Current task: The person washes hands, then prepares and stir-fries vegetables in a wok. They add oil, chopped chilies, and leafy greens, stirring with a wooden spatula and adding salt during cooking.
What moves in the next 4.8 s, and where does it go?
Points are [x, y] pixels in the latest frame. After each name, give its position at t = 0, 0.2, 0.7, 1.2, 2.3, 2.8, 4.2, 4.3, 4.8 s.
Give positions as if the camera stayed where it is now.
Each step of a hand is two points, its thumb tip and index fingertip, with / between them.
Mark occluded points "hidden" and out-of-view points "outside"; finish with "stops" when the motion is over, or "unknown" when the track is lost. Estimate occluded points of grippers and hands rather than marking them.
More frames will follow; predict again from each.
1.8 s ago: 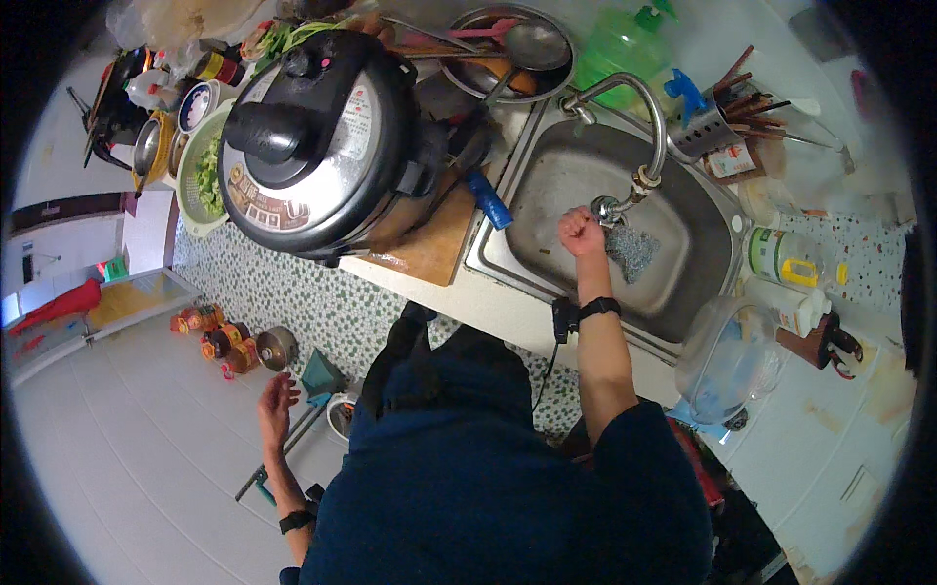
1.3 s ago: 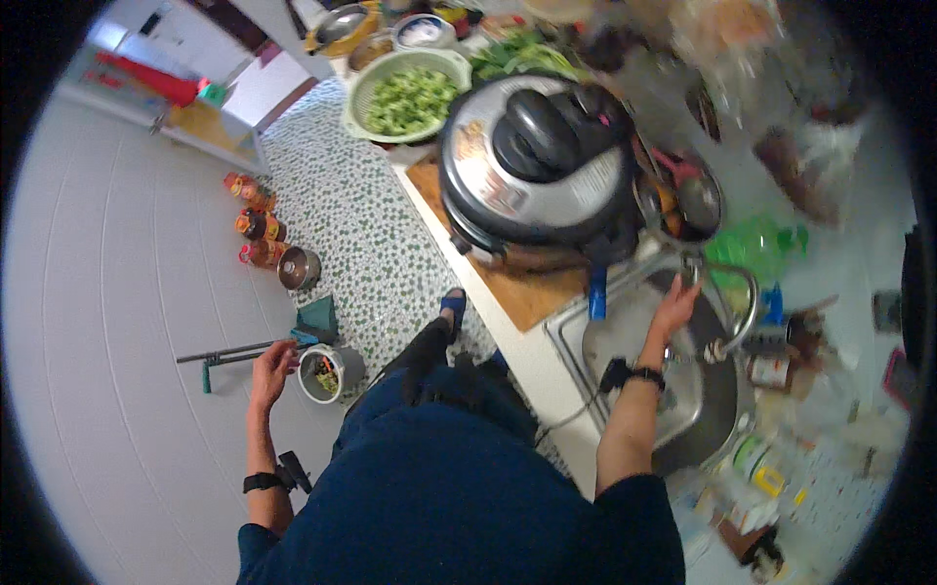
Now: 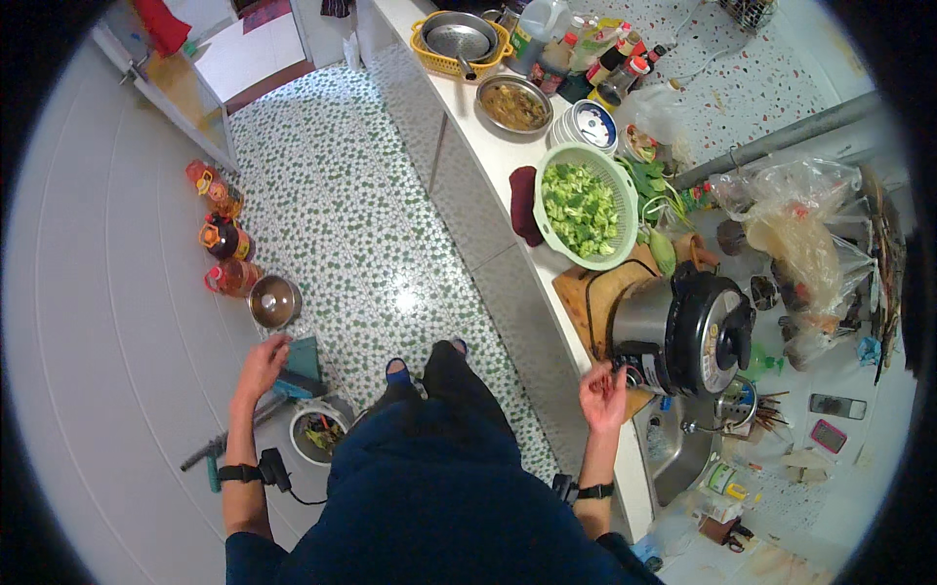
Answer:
bunch of dried red chilies: [602, 383] [554, 268] [464, 54] [463, 57] [463, 61] [469, 52] stops
left hand: [285, 348]/[287, 340] [320, 237]/[326, 228] [450, 43]/[455, 31] [461, 56]/[471, 53] [465, 55]/[468, 55] [472, 40]/[474, 47] stops
right hand: [624, 370]/[611, 374] [586, 249]/[557, 244] [497, 55]/[455, 40] [480, 62]/[466, 48] [466, 58]/[464, 59] [471, 55]/[473, 57] [466, 52]/[461, 55] [465, 54]/[462, 56] [466, 47]/[471, 49]

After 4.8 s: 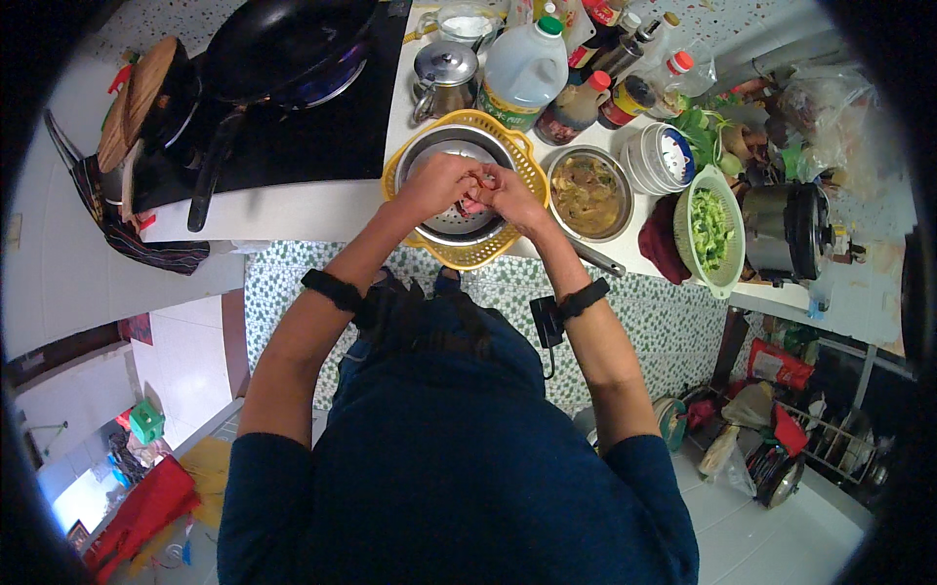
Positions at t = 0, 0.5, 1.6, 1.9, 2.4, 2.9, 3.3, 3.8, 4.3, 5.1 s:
left hand: [474, 185]/[480, 175] [465, 185]/[461, 181] [461, 169]/[451, 170] [455, 172]/[449, 166] [474, 197]/[470, 186] [465, 181]/[455, 169] [473, 166]/[472, 177] [463, 165]/[457, 163] [443, 179]/[446, 177] [450, 190]/[451, 190]
right hand: [470, 185]/[465, 174] [470, 185]/[469, 192] [470, 171]/[462, 180] [479, 161]/[468, 173] [480, 163]/[468, 156] [471, 174]/[468, 178] [483, 163]/[486, 160] [473, 175]/[473, 168] [478, 180]/[475, 174] [473, 202]/[469, 191]

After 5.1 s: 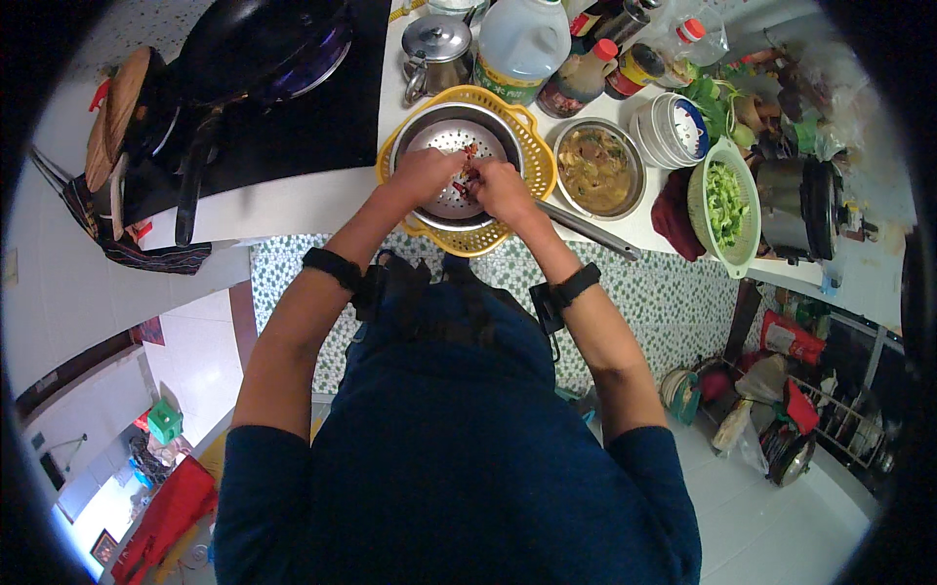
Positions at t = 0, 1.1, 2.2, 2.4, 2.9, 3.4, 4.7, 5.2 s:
bunch of dried red chilies: [467, 171] [465, 171] [469, 174] [465, 171] [476, 164] [466, 168] [465, 172] [486, 141]
perforated steel skimmer ladle: [454, 168] [454, 168] [454, 168] [454, 168] [454, 168] [454, 168] [461, 165] [482, 135]
left hand: [450, 171]/[452, 170] [464, 146]/[463, 152] [465, 149]/[455, 147] [464, 146]/[456, 154] [472, 191]/[464, 184] [444, 157]/[442, 158] [281, 297]/[285, 309] [274, 308]/[281, 316]
right hand: [476, 183]/[471, 170] [477, 164]/[483, 160] [474, 152]/[478, 148] [478, 152]/[481, 148] [487, 165]/[491, 158] [485, 174]/[490, 164] [532, 297]/[530, 289] [503, 284]/[508, 278]

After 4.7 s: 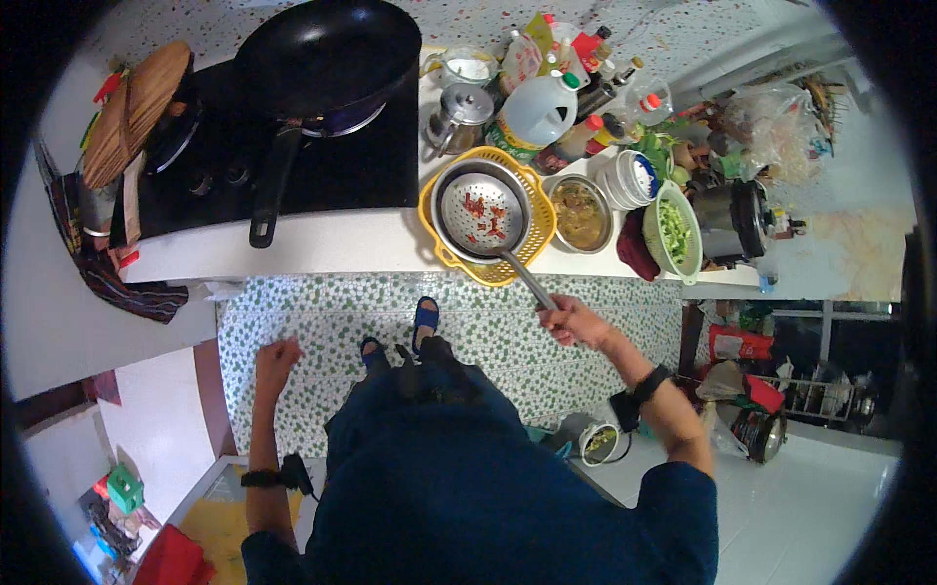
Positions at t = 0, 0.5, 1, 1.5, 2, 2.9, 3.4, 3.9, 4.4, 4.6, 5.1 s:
bunch of dried red chilies: [485, 218] [504, 192] [487, 212] [492, 205] [489, 211] [467, 229] stops
perforated steel skimmer ladle: [482, 212] [504, 186] [485, 204] [493, 199] [493, 194] [486, 212] stops
steel oil pot with spout: [463, 116] [463, 116] [463, 116] [463, 116] [463, 116] [463, 116] [463, 116] [468, 114] [483, 82] [504, 77] [490, 66]
left hand: [295, 338]/[296, 353] [282, 352]/[287, 362] [289, 354]/[294, 360] [422, 250]/[430, 238] [486, 204]/[492, 204] [441, 247]/[437, 243] [289, 430]/[273, 413] [332, 483]/[330, 474] [315, 443]/[318, 440] [298, 432]/[302, 429] [281, 424]/[285, 420]
right hand: [547, 315]/[542, 311] [526, 306]/[526, 303] [525, 313]/[526, 310] [520, 315]/[525, 314] [513, 309]/[514, 306] [535, 304]/[532, 309] [460, 166]/[462, 147] [458, 129]/[450, 136] [517, 103]/[512, 125] [560, 78]/[568, 104] [556, 37]/[576, 69]

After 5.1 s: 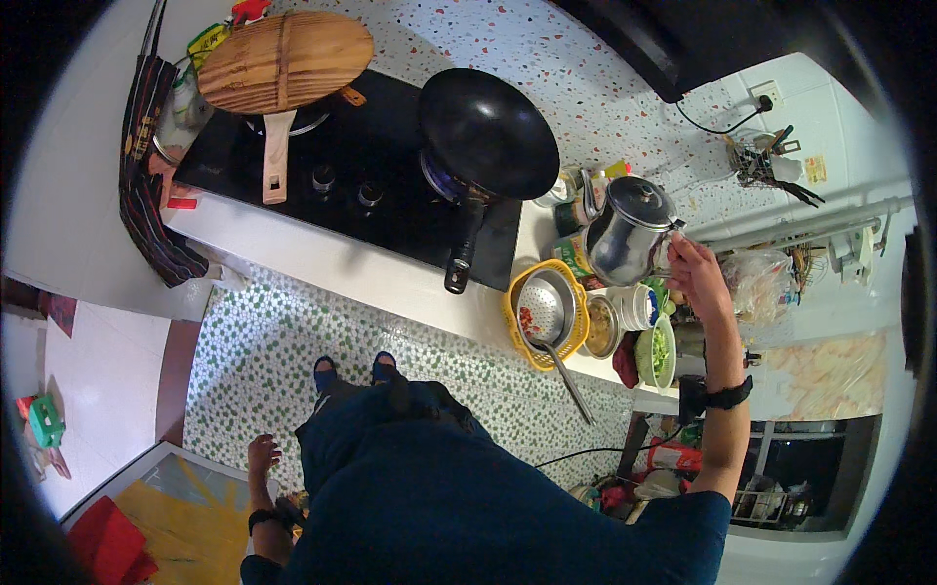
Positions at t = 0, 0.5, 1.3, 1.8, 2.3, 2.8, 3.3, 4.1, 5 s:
steel oil pot with spout: [630, 230] [618, 181] [654, 141] [674, 205] [621, 158] [602, 205] [553, 222] [540, 222] [552, 220]
left hand: [269, 438]/[272, 435] [273, 438]/[275, 434] [270, 440]/[273, 435] [262, 422]/[264, 417] [264, 435]/[266, 431] [259, 428]/[260, 420] [249, 441]/[251, 435] [240, 422]/[241, 417] [461, 255]/[448, 252]
right hand: [676, 233]/[678, 256] [675, 171]/[683, 201] [701, 129]/[707, 152] [729, 194]/[734, 222] [687, 165]/[686, 188] [634, 232]/[629, 252] [560, 238]/[548, 242] [527, 230]/[520, 231] [589, 405]/[587, 398]

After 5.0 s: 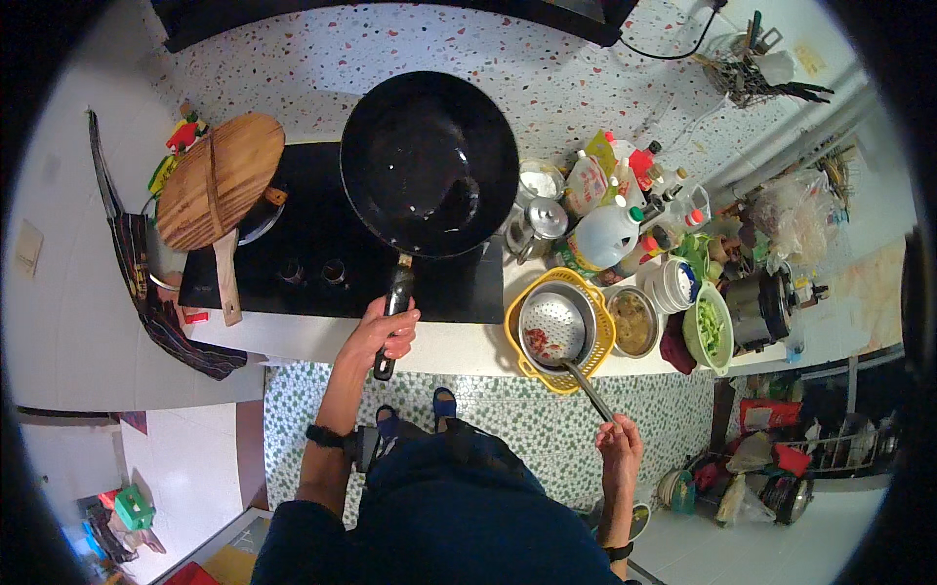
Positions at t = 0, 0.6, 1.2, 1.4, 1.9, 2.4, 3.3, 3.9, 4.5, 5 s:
black wok: [429, 164] [503, 221] [412, 172] [425, 175] [432, 176] [426, 171] [426, 171] [426, 171] [426, 171] hidden
door with painted glass panel: [227, 567] [227, 567] [227, 567] [227, 567] [227, 567] [227, 567] [227, 567] [119, 568] [90, 516] outside
left hand: [420, 314]/[408, 313] [430, 354]/[433, 362] [379, 294]/[382, 297] [400, 285]/[401, 291] [428, 281]/[424, 293] [338, 520]/[335, 512] unknown
right hand: [619, 424]/[617, 415] [632, 412]/[628, 405] [634, 420]/[629, 414] [634, 423]/[629, 418] [630, 410]/[624, 404] [527, 387]/[527, 396] [437, 441]/[413, 435] [469, 437]/[449, 430] [322, 459]/[330, 443] [238, 425]/[251, 424]

